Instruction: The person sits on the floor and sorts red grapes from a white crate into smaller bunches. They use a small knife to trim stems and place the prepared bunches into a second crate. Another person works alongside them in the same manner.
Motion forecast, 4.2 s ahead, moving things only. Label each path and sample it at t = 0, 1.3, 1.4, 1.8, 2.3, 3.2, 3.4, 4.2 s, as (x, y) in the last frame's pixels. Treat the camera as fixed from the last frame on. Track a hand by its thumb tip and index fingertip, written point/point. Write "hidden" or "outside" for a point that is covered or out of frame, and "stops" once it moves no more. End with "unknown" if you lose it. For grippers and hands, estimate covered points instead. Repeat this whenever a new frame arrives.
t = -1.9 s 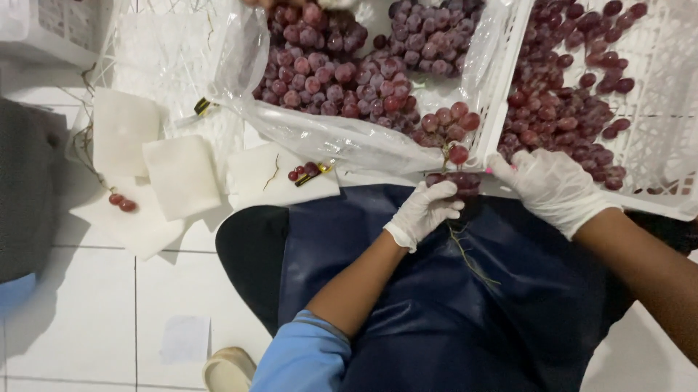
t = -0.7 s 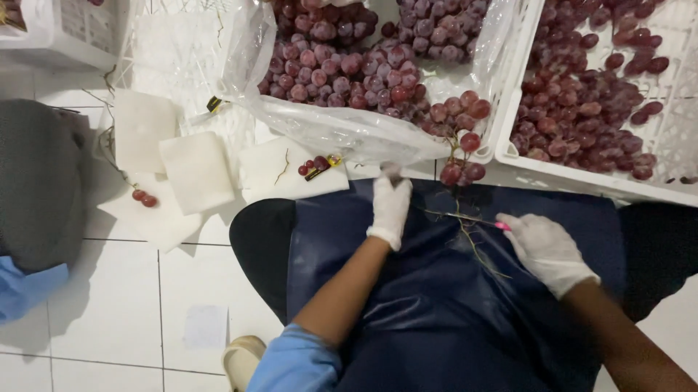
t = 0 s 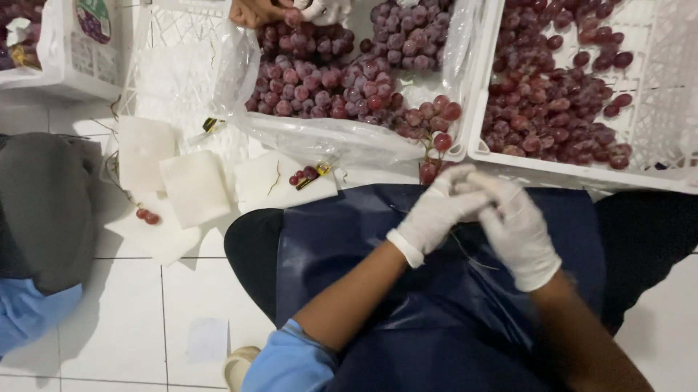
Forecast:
small bunch of red grapes: (438, 147) (438, 147) (438, 147) (438, 147) (438, 161) (459, 99) (463, 97) (442, 105)
left hand: (489, 198)/(471, 172) (340, 190)/(341, 185) (330, 195)/(335, 190) (395, 191)/(389, 174) (437, 160)/(438, 166) (433, 109)/(430, 101) (441, 122)/(432, 98) (433, 101)/(432, 102)
right hand: (471, 204)/(472, 177) (399, 213)/(397, 186) (430, 202)/(430, 175) (441, 184)/(454, 161) (435, 182)/(451, 155) (473, 96)/(475, 79) (479, 94)/(473, 79) (449, 101)/(446, 84)

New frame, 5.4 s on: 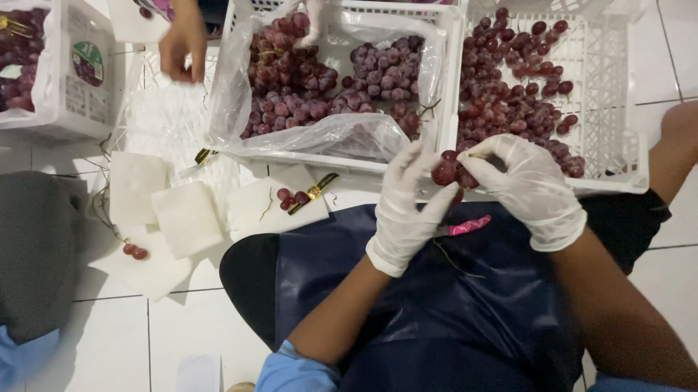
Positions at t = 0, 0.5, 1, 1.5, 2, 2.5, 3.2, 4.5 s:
small bunch of red grapes: (453, 172) (470, 212) (467, 225) (453, 276) (446, 229) (457, 213) (452, 238) (469, 210)
left hand: (455, 183)/(437, 151) (456, 182)/(457, 182) (453, 207)/(451, 209) (455, 268)/(452, 264) (444, 217)/(456, 234) (443, 227)/(442, 207) (449, 229)/(448, 230) (454, 209)/(451, 208)
right hand: (466, 159)/(462, 162) (486, 178)/(484, 166) (487, 221)/(480, 172) (461, 263)/(460, 252) (523, 152)/(518, 156) (445, 224)/(450, 178) (458, 229)/(443, 209) (495, 168)/(493, 177)

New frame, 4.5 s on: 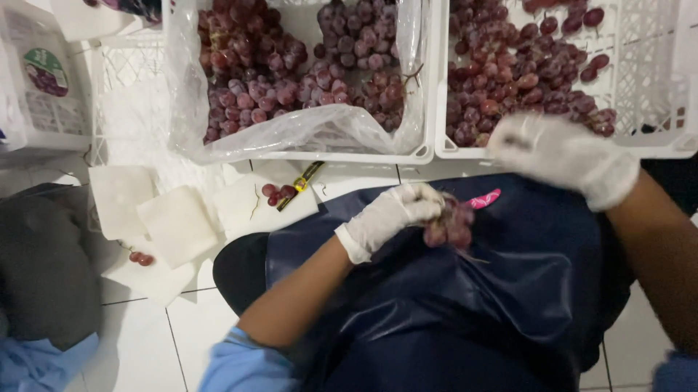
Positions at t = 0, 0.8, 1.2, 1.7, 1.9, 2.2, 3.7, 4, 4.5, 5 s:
small bunch of red grapes: (449, 225) (473, 230) (453, 225) (457, 225) (457, 223) (464, 231) (457, 211) (443, 180) (460, 202) (464, 204)
left hand: (441, 212)/(437, 210) (438, 226)/(454, 205) (451, 210)/(459, 191) (447, 219)/(454, 198) (456, 241)/(455, 218) (459, 225)/(458, 216) (449, 190)/(445, 191) (434, 159)/(430, 164) (448, 185)/(455, 183) (439, 197)/(454, 188)
right hand: (488, 159)/(488, 167) (484, 217)/(469, 199) (450, 212)/(456, 171) (445, 230)/(460, 202) (455, 230)/(460, 208) (461, 236)/(464, 217) (481, 181)/(472, 176) (492, 120)/(492, 87) (480, 185)/(465, 162) (482, 199)/(475, 168)

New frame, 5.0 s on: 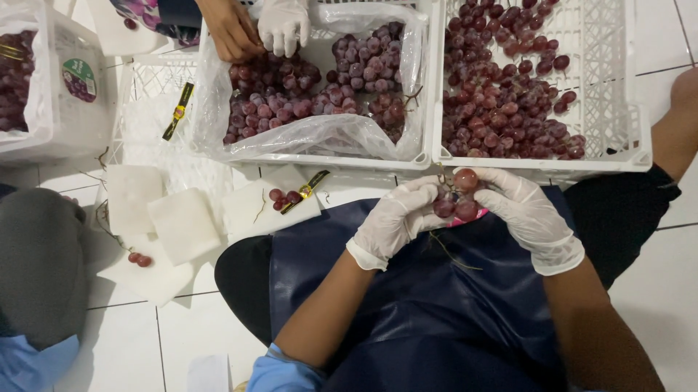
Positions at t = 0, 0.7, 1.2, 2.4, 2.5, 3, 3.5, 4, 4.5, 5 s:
small bunch of red grapes: (457, 196) (457, 198) (448, 208) (471, 208) (471, 209) (468, 212) (470, 206) (464, 214) (466, 220) (470, 223)
left hand: (436, 186)/(449, 180) (437, 189)/(448, 182) (438, 193)/(437, 190) (464, 213)/(463, 188) (465, 216)/(462, 189) (466, 215)/(465, 188) (465, 205)/(465, 196) (467, 220)/(464, 198) (468, 217)/(464, 207) (473, 220)/(467, 211)
right hand: (472, 193)/(466, 168) (473, 194)/(468, 172) (453, 217)/(456, 183) (483, 206)/(479, 184) (483, 207)/(479, 183) (470, 219)/(469, 185) (460, 218)/(465, 193) (476, 213)/(476, 192) (469, 223)/(473, 207) (470, 220)/(468, 202)

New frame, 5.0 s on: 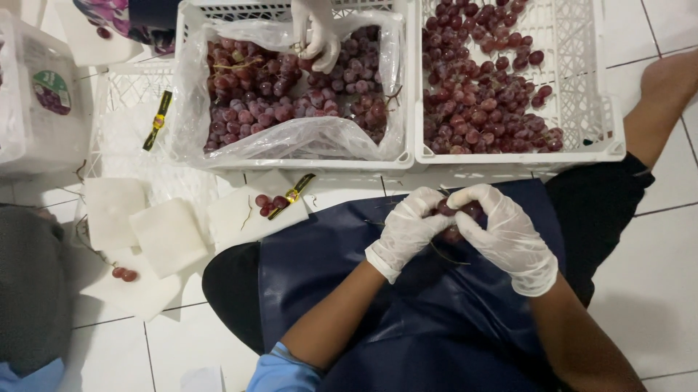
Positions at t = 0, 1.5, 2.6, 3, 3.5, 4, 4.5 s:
knife with pink handle: hidden hidden (431, 216) (496, 213) (438, 218) (439, 202) (443, 171)
small bunch of red grapes: (455, 219) (449, 222) (401, 200) (409, 210) (417, 222) (422, 206) (443, 208)
left hand: (458, 216)/(451, 207) (443, 218)/(440, 215) (398, 189)/(393, 196) (410, 205)/(412, 201) (432, 219)/(429, 209) (420, 199)/(416, 202) (443, 215)/(439, 213)
right hand: (454, 216)/(452, 198) (444, 216)/(448, 210) (435, 219)/(431, 213) (487, 219)/(467, 194) (431, 227)/(422, 197) (424, 203)/(428, 187) (442, 185)/(445, 173)

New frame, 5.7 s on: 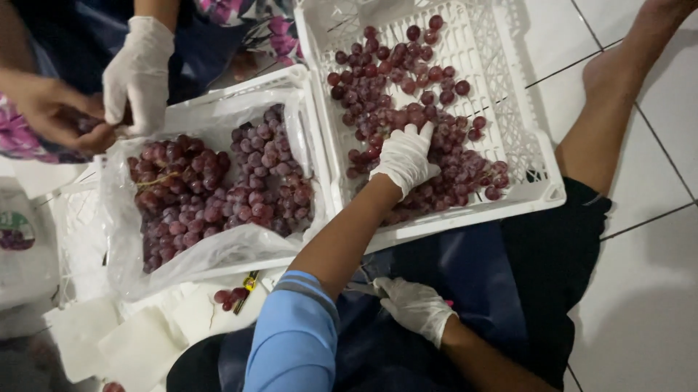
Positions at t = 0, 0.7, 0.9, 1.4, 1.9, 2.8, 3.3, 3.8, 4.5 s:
knife with pink handle: (390, 293) (397, 265) (394, 266) (394, 266) (394, 266) (394, 266) (394, 266) (394, 266) (388, 263)
red grape bunch with forked stem: (294, 204) (294, 204) (294, 204) (294, 204) (294, 204) (283, 196) (256, 189) (207, 220) (306, 220)
clear plastic crate liner: (218, 253) (218, 253) (218, 253) (218, 253) (218, 253) (221, 292) (219, 287) stops
left hand: (440, 169)/(429, 120) (349, 192)/(344, 176) (369, 215)/(371, 205) (413, 173)/(422, 145) (471, 138)/(469, 89) (280, 300)/(277, 299) (227, 256)/(218, 242) (213, 195)/(212, 206) (297, 201)/(286, 188)
right hand: (382, 300)/(378, 290) (380, 291)/(379, 278) (440, 206)/(435, 195) (435, 174)/(434, 158) (516, 102)/(495, 66) (297, 168)/(288, 156) (272, 176)/(268, 167) (168, 217)/(150, 185) (388, 277)/(384, 263)

